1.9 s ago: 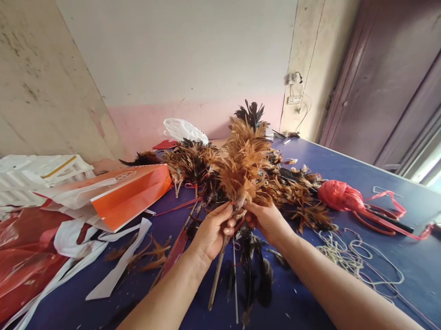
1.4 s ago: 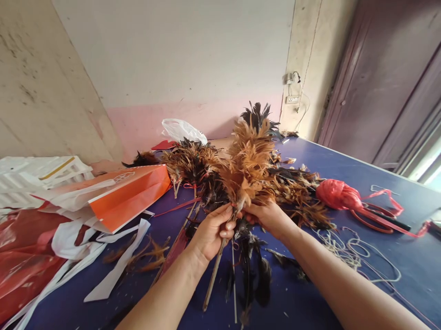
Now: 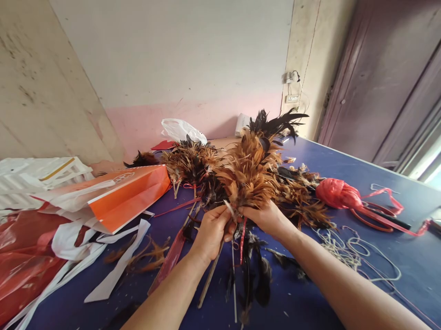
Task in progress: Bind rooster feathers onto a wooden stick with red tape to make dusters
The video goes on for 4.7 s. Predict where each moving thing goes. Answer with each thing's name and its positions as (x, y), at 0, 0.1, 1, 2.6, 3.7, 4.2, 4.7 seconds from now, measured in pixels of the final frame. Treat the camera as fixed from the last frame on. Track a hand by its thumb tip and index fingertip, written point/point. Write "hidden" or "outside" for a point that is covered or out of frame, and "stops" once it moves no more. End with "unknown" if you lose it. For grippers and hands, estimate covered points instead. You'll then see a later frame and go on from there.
rooster feather duster on a wooden stick: (248, 172) (248, 172) (245, 163) (268, 159) (317, 197) (244, 157) (232, 170)
left hand: (237, 208)/(238, 215) (237, 208)/(238, 216) (228, 206)/(230, 198) (233, 209)/(231, 224) (253, 236)/(248, 253) (232, 208)/(235, 217) (232, 205)/(231, 210)
right hand: (242, 208)/(241, 216) (241, 208)/(240, 214) (231, 211)/(232, 222) unknown

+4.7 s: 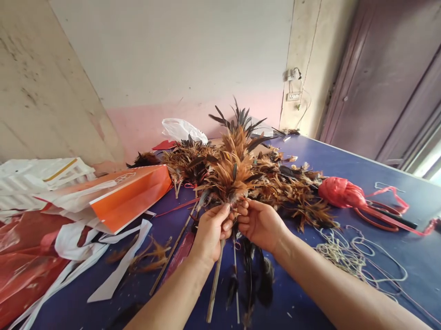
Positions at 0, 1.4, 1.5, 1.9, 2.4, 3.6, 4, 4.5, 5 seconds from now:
rooster feather duster on a wooden stick: (233, 170) (227, 167) (225, 165) (223, 166) (230, 167) (237, 169) (239, 169) stops
tuft of brown feathers: hidden hidden hidden hidden (285, 190) (245, 191) (243, 191) (243, 191) hidden
left hand: (233, 204)/(233, 210) (227, 204)/(227, 204) (224, 203)/(225, 202) (220, 203)/(224, 202) (226, 206)/(228, 205) (238, 209)/(237, 208) (239, 210)/(238, 212) (241, 211)/(240, 216) (238, 209)/(238, 216)
right hand: (244, 202)/(248, 206) (243, 197)/(237, 209) (235, 208)/(236, 224) (290, 174)/(286, 182) (286, 197)/(282, 194) (239, 202)/(241, 206) (236, 206)/(240, 206) (237, 204)/(245, 209) (236, 204)/(240, 210)

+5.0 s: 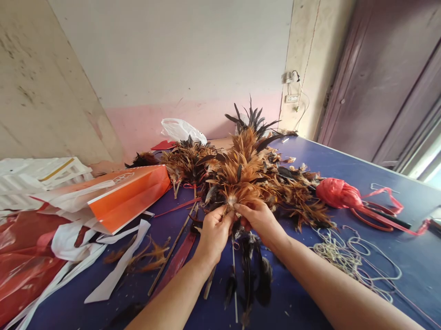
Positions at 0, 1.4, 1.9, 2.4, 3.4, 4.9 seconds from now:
rooster feather duster on a wooden stick: (240, 170) (261, 168) (279, 170) (284, 165) (239, 176) (236, 174)
left hand: (236, 209)/(237, 216) (234, 216)/(237, 224) (240, 220)/(245, 228) (241, 221)/(251, 228) (237, 208)/(234, 213) (229, 208)/(229, 209)
right hand: (235, 204)/(238, 210) (228, 223)/(223, 236) (242, 203)/(249, 220) unknown

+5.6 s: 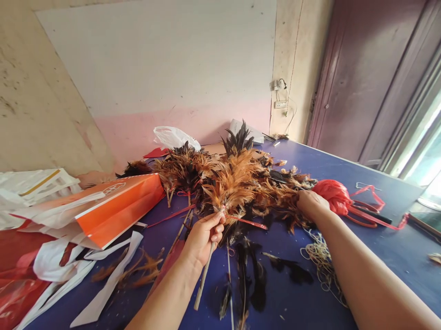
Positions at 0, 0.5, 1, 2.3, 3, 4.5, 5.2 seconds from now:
rooster feather duster on a wooden stick: (229, 180) (228, 180) (229, 180) (229, 182) (231, 183) (234, 182) (239, 179)
tuft of light brown feathers: hidden (266, 215) (263, 219) (267, 185) (252, 172) (238, 192) (239, 197)
tuft of black feathers: hidden hidden hidden (259, 196) (275, 239) stops
left hand: (223, 214)/(223, 217) (223, 215)/(222, 216) (224, 215)/(223, 217) (224, 216)/(224, 217) (226, 217)/(226, 218) (230, 216)/(231, 218) (232, 216)/(235, 216)
right hand: (299, 202)/(296, 200) (265, 191)/(266, 190) (258, 215)/(254, 215) (269, 180)/(273, 177) (267, 177)/(266, 176) (241, 201)/(240, 200) (230, 214)/(236, 218)

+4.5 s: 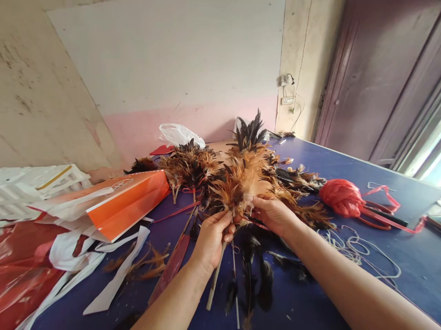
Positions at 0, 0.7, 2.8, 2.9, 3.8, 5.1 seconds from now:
rooster feather duster on a wooden stick: (240, 179) (246, 176) (270, 164) (250, 163) (227, 172) (208, 183)
left hand: (236, 213)/(237, 215) (238, 214)/(241, 214) (238, 221)/(234, 231) unknown
right hand: (247, 198)/(246, 198) (236, 212)/(242, 215) (224, 228)/(229, 241) (225, 228)/(227, 242) (237, 217)/(241, 223) (238, 218)/(243, 227)

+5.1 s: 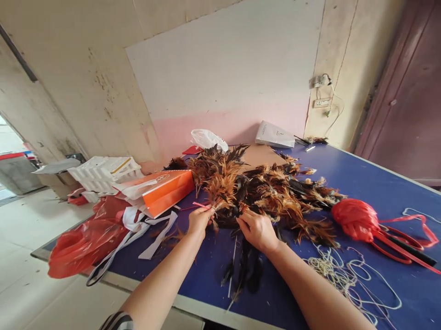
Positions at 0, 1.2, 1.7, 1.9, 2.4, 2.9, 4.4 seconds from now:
rooster feather duster on a wooden stick: (222, 186) (255, 184) (253, 185) (245, 182) (233, 180) (245, 183) (244, 183)
left hand: (217, 209)/(213, 206) (232, 217)/(232, 213) (229, 217)/(230, 211) (229, 214)/(228, 213) (224, 212)/(225, 211) (228, 219)/(225, 218) (232, 219)/(232, 211)
right hand: (240, 218)/(244, 226) (232, 212)/(231, 216) (230, 215)/(230, 218) (233, 209)/(234, 214) (241, 210)/(244, 211) unknown

